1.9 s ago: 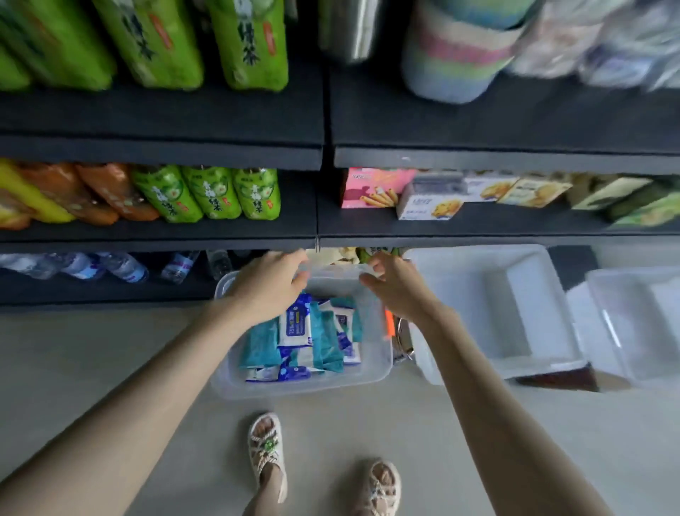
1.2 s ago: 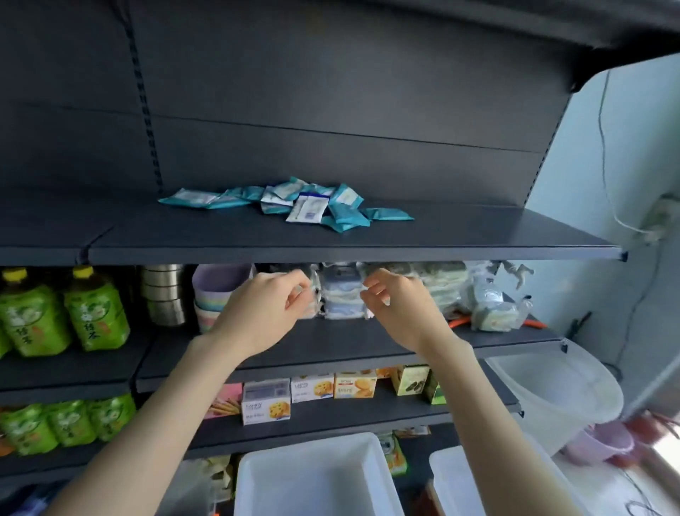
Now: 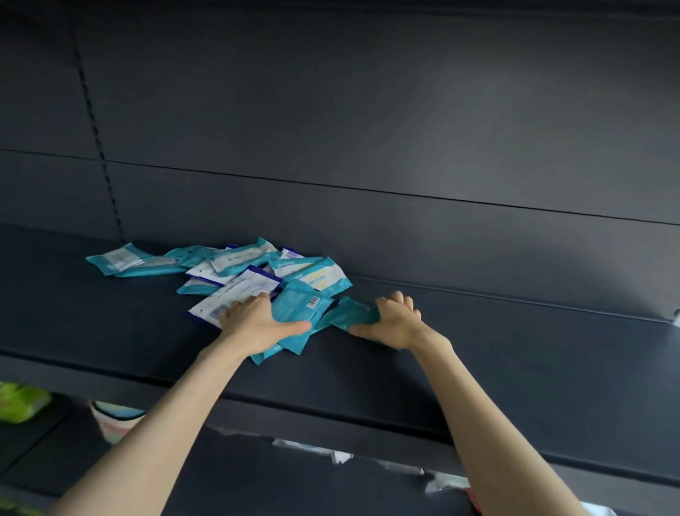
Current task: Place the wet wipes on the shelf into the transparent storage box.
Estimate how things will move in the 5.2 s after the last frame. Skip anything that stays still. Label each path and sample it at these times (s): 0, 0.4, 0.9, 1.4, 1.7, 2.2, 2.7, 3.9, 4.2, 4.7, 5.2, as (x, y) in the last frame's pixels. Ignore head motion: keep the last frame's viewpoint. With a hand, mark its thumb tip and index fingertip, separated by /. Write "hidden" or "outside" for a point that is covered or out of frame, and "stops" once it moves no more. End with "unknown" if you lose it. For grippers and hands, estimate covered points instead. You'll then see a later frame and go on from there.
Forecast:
teal wet wipe packs: (295, 317) (281, 317) (259, 305) (258, 302) (189, 323) outside outside outside outside stops
teal wet wipe packs: (356, 316) (355, 306) (322, 296) (330, 299) (296, 311) outside outside outside outside stops
left hand: (313, 322)/(269, 309) (298, 319)/(268, 299) (263, 295)/(243, 285) (264, 295)/(240, 282) (196, 324)/(197, 306) outside outside outside outside outside outside
right hand: (348, 324)/(372, 307) (337, 318)/(359, 291) (300, 294)/(327, 269) (317, 303)/(345, 291) (290, 300)/(295, 291) outside outside outside outside outside outside

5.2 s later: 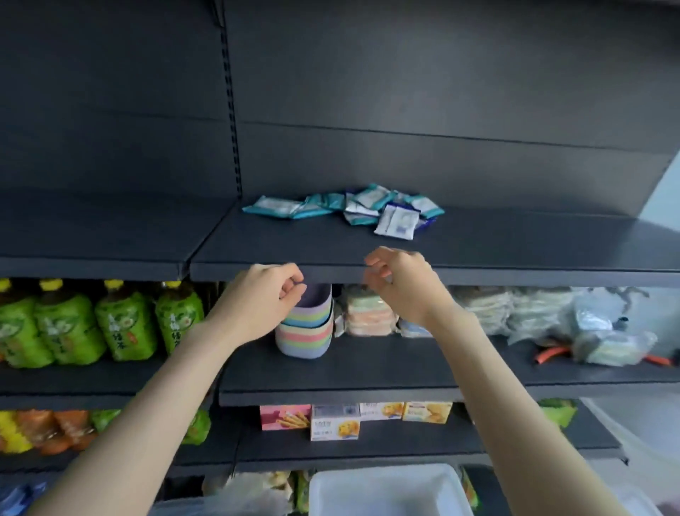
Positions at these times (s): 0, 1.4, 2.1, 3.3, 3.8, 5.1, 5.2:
teal and white-blue wipe packs: (373, 197) (364, 195) (365, 194) (249, 322) (129, 468) outside outside
white and blue wipe packs: (397, 221) (402, 200) (405, 206) (309, 318) (186, 477) outside outside
left hand: (301, 283)/(301, 283) (371, 198)/(348, 195) (372, 196)/(356, 193) (256, 326)/(240, 299) (126, 467)/(130, 447) outside (165, 510)/(170, 499)
right hand: (368, 271)/(365, 263) (396, 197)/(409, 194) (392, 201)/(411, 194) (299, 295)/(295, 294) (184, 449)/(189, 450) outside (212, 499)/(225, 486)

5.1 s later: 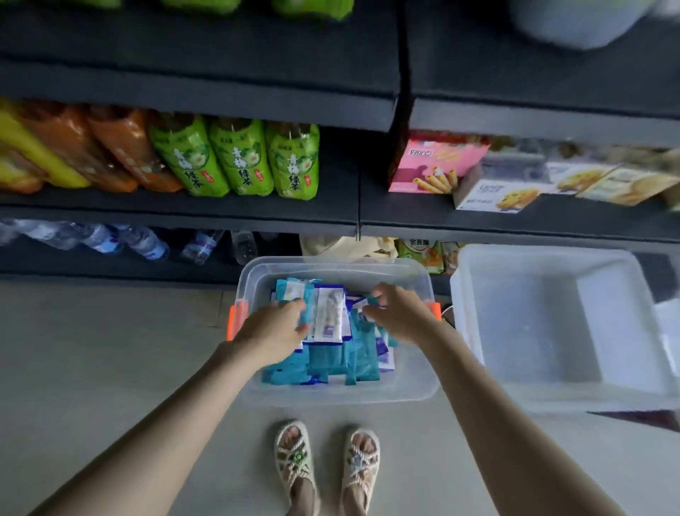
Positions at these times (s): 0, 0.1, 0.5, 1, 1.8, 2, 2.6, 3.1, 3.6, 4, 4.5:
teal and white wipe packs: outside outside outside outside outside outside outside hidden hidden hidden (467, 276)
left hand: (310, 319)/(306, 307) (336, 287)/(331, 273) unknown
right hand: (365, 303)/(370, 292) (401, 279)/(405, 263) unknown

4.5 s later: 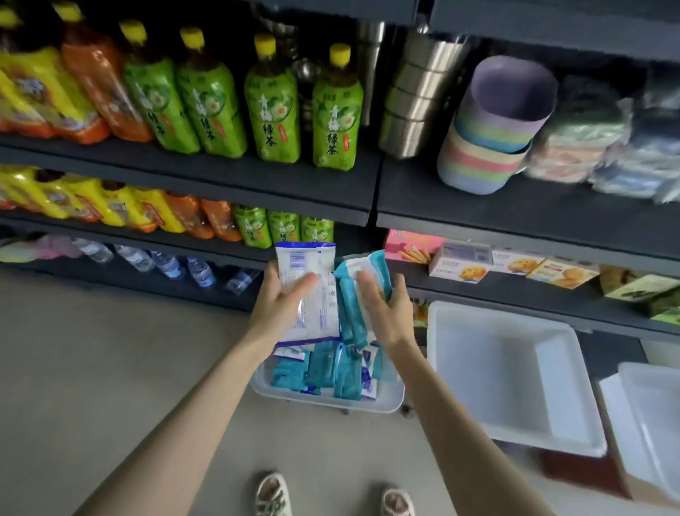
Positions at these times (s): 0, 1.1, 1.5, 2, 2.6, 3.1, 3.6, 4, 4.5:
white and blue wipe pack: (307, 293) (297, 339) (299, 321) stops
teal and white wipe packs: (363, 297) (322, 349) stops
left hand: (315, 274)/(302, 263) (301, 336)/(296, 325) (301, 322)/(301, 320) (474, 201)/(472, 189) outside outside outside outside outside
right hand: (358, 271)/(367, 282) (320, 335)/(337, 331) (341, 326)/(346, 324) (539, 212)/(534, 197) outside outside outside outside outside

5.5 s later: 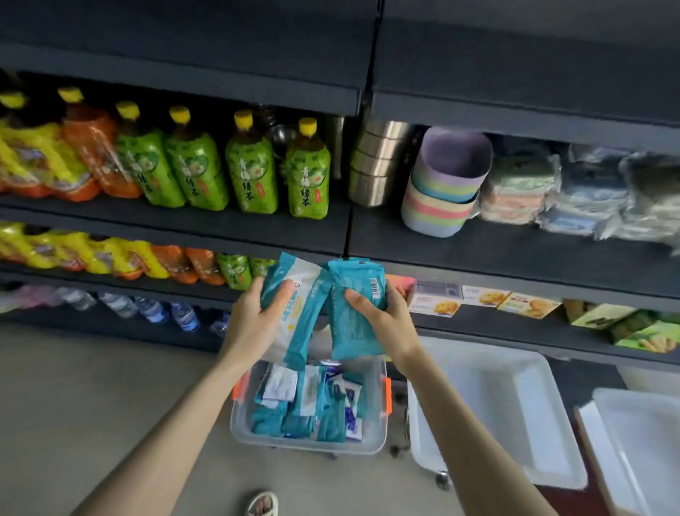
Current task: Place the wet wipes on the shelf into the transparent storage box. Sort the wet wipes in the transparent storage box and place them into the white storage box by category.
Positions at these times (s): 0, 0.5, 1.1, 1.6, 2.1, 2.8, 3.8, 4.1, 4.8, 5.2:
teal and white wipe packs: (294, 309) (264, 383) (276, 394) (276, 392) (278, 399) (300, 395) (468, 403) (450, 387) (441, 385) (443, 384)
teal wet wipe packs: (357, 307) (302, 386) (307, 396) (306, 394) (306, 398) (349, 402) (513, 413) (487, 395) (471, 386) (476, 390)
left hand: (289, 282)/(285, 284) (262, 362)/(256, 367) (277, 381)/(267, 382) (271, 395)/(261, 382) (279, 404)/(262, 392) (304, 395)/(300, 383) (471, 404)/(459, 392) (450, 390)/(443, 379) (433, 383)/(434, 365) (446, 379)/(442, 370)
right hand: (347, 296)/(355, 287) (293, 371)/(303, 370) (300, 381)/(320, 382) (302, 393)/(319, 381) (289, 401)/(312, 396) (340, 407)/(350, 394) (515, 414)/(524, 409) (491, 397)/(490, 387) (477, 390)/(470, 372) (484, 385)/(477, 373)

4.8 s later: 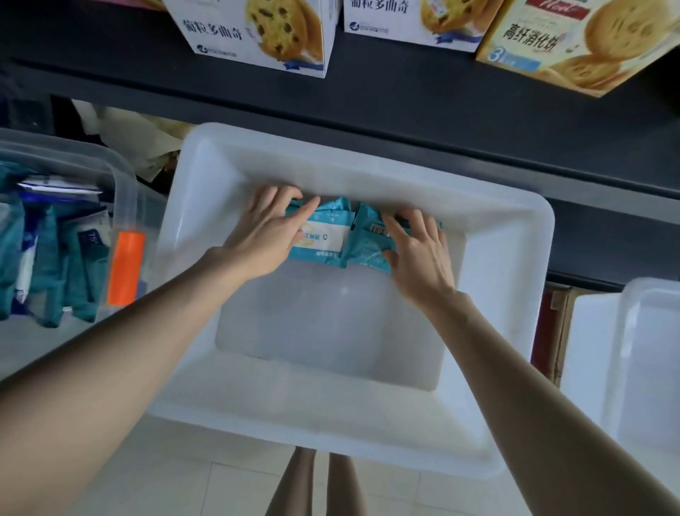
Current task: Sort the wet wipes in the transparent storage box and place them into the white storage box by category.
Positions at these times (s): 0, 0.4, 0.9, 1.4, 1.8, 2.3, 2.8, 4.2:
teal and white wipe packs: (6, 250) (6, 250) (6, 250) (6, 250) (6, 250) (8, 230) outside outside
left hand: (297, 228)/(309, 192) (290, 231)/(293, 206) outside outside outside outside outside outside
right hand: (388, 248)/(387, 210) (382, 250)/(382, 217) outside outside outside outside/(20, 241) outside outside

